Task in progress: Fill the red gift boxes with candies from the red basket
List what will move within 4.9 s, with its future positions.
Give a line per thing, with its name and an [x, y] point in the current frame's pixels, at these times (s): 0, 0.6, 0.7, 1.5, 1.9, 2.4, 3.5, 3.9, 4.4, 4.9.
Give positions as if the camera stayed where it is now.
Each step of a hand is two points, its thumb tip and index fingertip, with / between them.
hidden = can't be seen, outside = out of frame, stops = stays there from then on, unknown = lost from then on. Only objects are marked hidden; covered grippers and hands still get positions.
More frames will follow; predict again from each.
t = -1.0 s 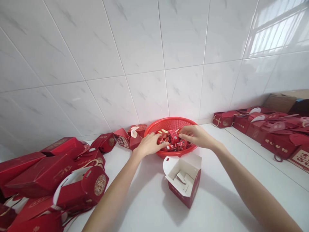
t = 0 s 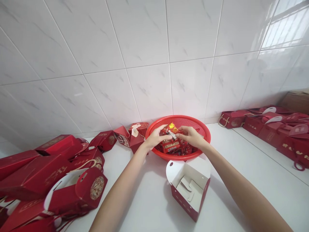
handful of red and gold wrapped candies: hidden [183, 132] [187, 129] [193, 125] stops
left hand: [172, 139]/[170, 125] [177, 137]/[178, 133] [176, 139]/[182, 134] [174, 131]/[174, 137] [174, 150]/[178, 148] [170, 148]/[177, 139] [173, 151]/[181, 143] [170, 152]/[181, 142] [178, 155]/[183, 148] [174, 150]/[182, 149]
right hand: [174, 135]/[176, 135] [178, 127]/[177, 129] [180, 129]/[182, 124] [188, 123]/[189, 124] [190, 122]/[191, 122] [188, 125]/[190, 123] [187, 124]/[193, 121] stops

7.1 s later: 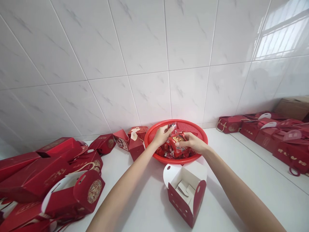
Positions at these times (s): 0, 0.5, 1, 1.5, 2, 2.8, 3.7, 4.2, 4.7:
red gift box with white interior: [186, 194] [186, 194] [186, 194] [186, 194] [186, 194] [187, 200] [193, 205] [201, 219] [204, 217]
handful of red and gold wrapped candies: [180, 142] [179, 144] [182, 136] [184, 135] [191, 134] [185, 196] hidden hidden hidden
small red wrapped candy: [173, 128] [173, 128] [171, 131] [172, 133] [187, 194] hidden hidden hidden hidden
left hand: [175, 126]/[170, 133] [175, 128]/[170, 134] [170, 129]/[174, 126] [175, 136]/[176, 128] [175, 167]/[186, 158] [168, 208]/[175, 177] [183, 191]/[184, 171] [204, 218]/[189, 199] [201, 209]/[193, 203]
right hand: [176, 145]/[175, 142] [175, 146]/[174, 144] [178, 136]/[178, 133] [179, 133]/[179, 132] [188, 126]/[189, 128] [189, 169]/[190, 171] [203, 206]/[198, 194] [208, 182]/[203, 182] [219, 219]/[219, 194]

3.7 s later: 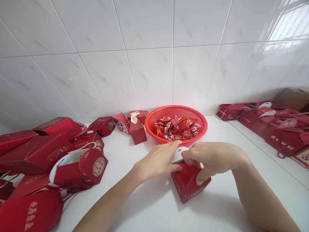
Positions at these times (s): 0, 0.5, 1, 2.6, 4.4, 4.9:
red gift box with white interior: [189, 179] [196, 189] [199, 187] [242, 118] stops
red gift box with red cord handles: [102, 127] [102, 127] [102, 127] [102, 127] [105, 114] [164, 169]
left hand: [181, 168]/[183, 151] [200, 188]/[187, 174] [198, 181]/[190, 177] [195, 177]/[200, 165] [99, 94]/[103, 92] [155, 112]/[157, 108]
right hand: [200, 180]/[195, 170] [205, 161]/[200, 161] [213, 189]/[214, 170] [232, 122]/[237, 122] [153, 204]/[144, 202] [184, 150]/[173, 152]

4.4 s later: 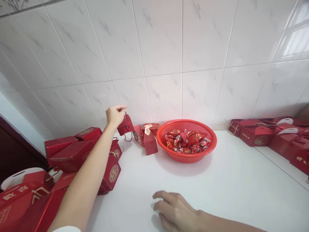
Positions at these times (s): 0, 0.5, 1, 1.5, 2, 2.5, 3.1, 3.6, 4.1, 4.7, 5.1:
red gift box with red cord handles: [126, 126] [175, 176] [181, 178] [181, 184] [186, 198] [180, 206] [176, 192] [176, 179] [180, 177] stops
left hand: [124, 110]/[126, 108] [166, 126]/[168, 123] [186, 164]/[184, 153] [170, 155]/[175, 157] [184, 170]/[173, 174] [178, 182]/[175, 180] [156, 206]/[177, 167] [163, 174]/[172, 154] [182, 148]/[178, 145] [178, 142]/[180, 141] [180, 146]/[180, 145]
right hand: [162, 216]/[153, 211] [190, 159]/[180, 160] [185, 173]/[183, 176] [196, 165]/[193, 171] [186, 173]/[200, 183] [189, 204]/[187, 199] outside/[191, 208] [208, 188]/[192, 172] [188, 135]/[186, 136] [189, 132]/[192, 133] [188, 134]/[192, 133]

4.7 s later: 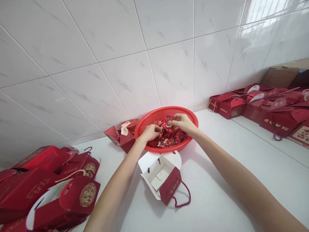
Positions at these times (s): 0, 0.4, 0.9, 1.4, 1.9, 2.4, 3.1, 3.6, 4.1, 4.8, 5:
handful of red and orange wrapped candies: [170, 122] [167, 124] [167, 126] [178, 121] [176, 121] [173, 121] [171, 125] [171, 126] [172, 126] [157, 150] [147, 203]
red candy packet with white round label: hidden hidden hidden hidden hidden hidden hidden hidden hidden [149, 136] [144, 142]
left hand: [160, 134]/[163, 133] [163, 138]/[163, 138] [168, 125]/[164, 125] [169, 149]/[172, 139] [167, 144]/[172, 134] [168, 129]/[165, 119] [170, 130]/[169, 119] [168, 129]/[166, 120] [170, 146]/[172, 140] [152, 125]/[151, 129] [147, 129]/[146, 132]
right hand: [169, 122]/[172, 122] [167, 125]/[171, 123] [167, 128]/[171, 125] [177, 115]/[178, 113] [174, 117]/[174, 117] [172, 118]/[173, 118] [170, 120]/[173, 119] [170, 125]/[174, 123] [172, 122]/[175, 122] [157, 146]/[159, 143] [149, 154]/[152, 154]

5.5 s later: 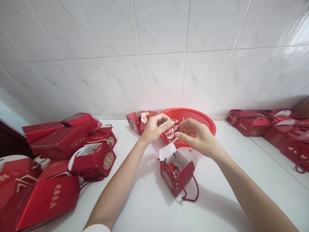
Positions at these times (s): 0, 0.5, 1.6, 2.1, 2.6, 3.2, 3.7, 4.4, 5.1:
red gift box with red cord handles: [177, 171] [177, 171] [177, 171] [177, 171] [177, 175] [175, 176] [174, 177] [169, 173] [180, 171]
red candy packet with white round label: [170, 132] [177, 122] [182, 127] [178, 165] [178, 165] hidden hidden hidden hidden
left hand: [177, 123]/[171, 126] [180, 127]/[180, 128] [182, 138]/[181, 141] [169, 153]/[169, 150] [166, 176]/[172, 159] [170, 174]/[165, 160] [173, 177]/[176, 166] [167, 175]/[169, 159] [175, 143]/[177, 131]
right hand: [175, 132]/[178, 130] [179, 129]/[184, 128] [188, 120]/[194, 130] [180, 142]/[184, 145] [188, 174]/[193, 161] [184, 163]/[185, 156] [191, 174]/[195, 177] [191, 173]/[189, 174] [190, 150]/[189, 148]

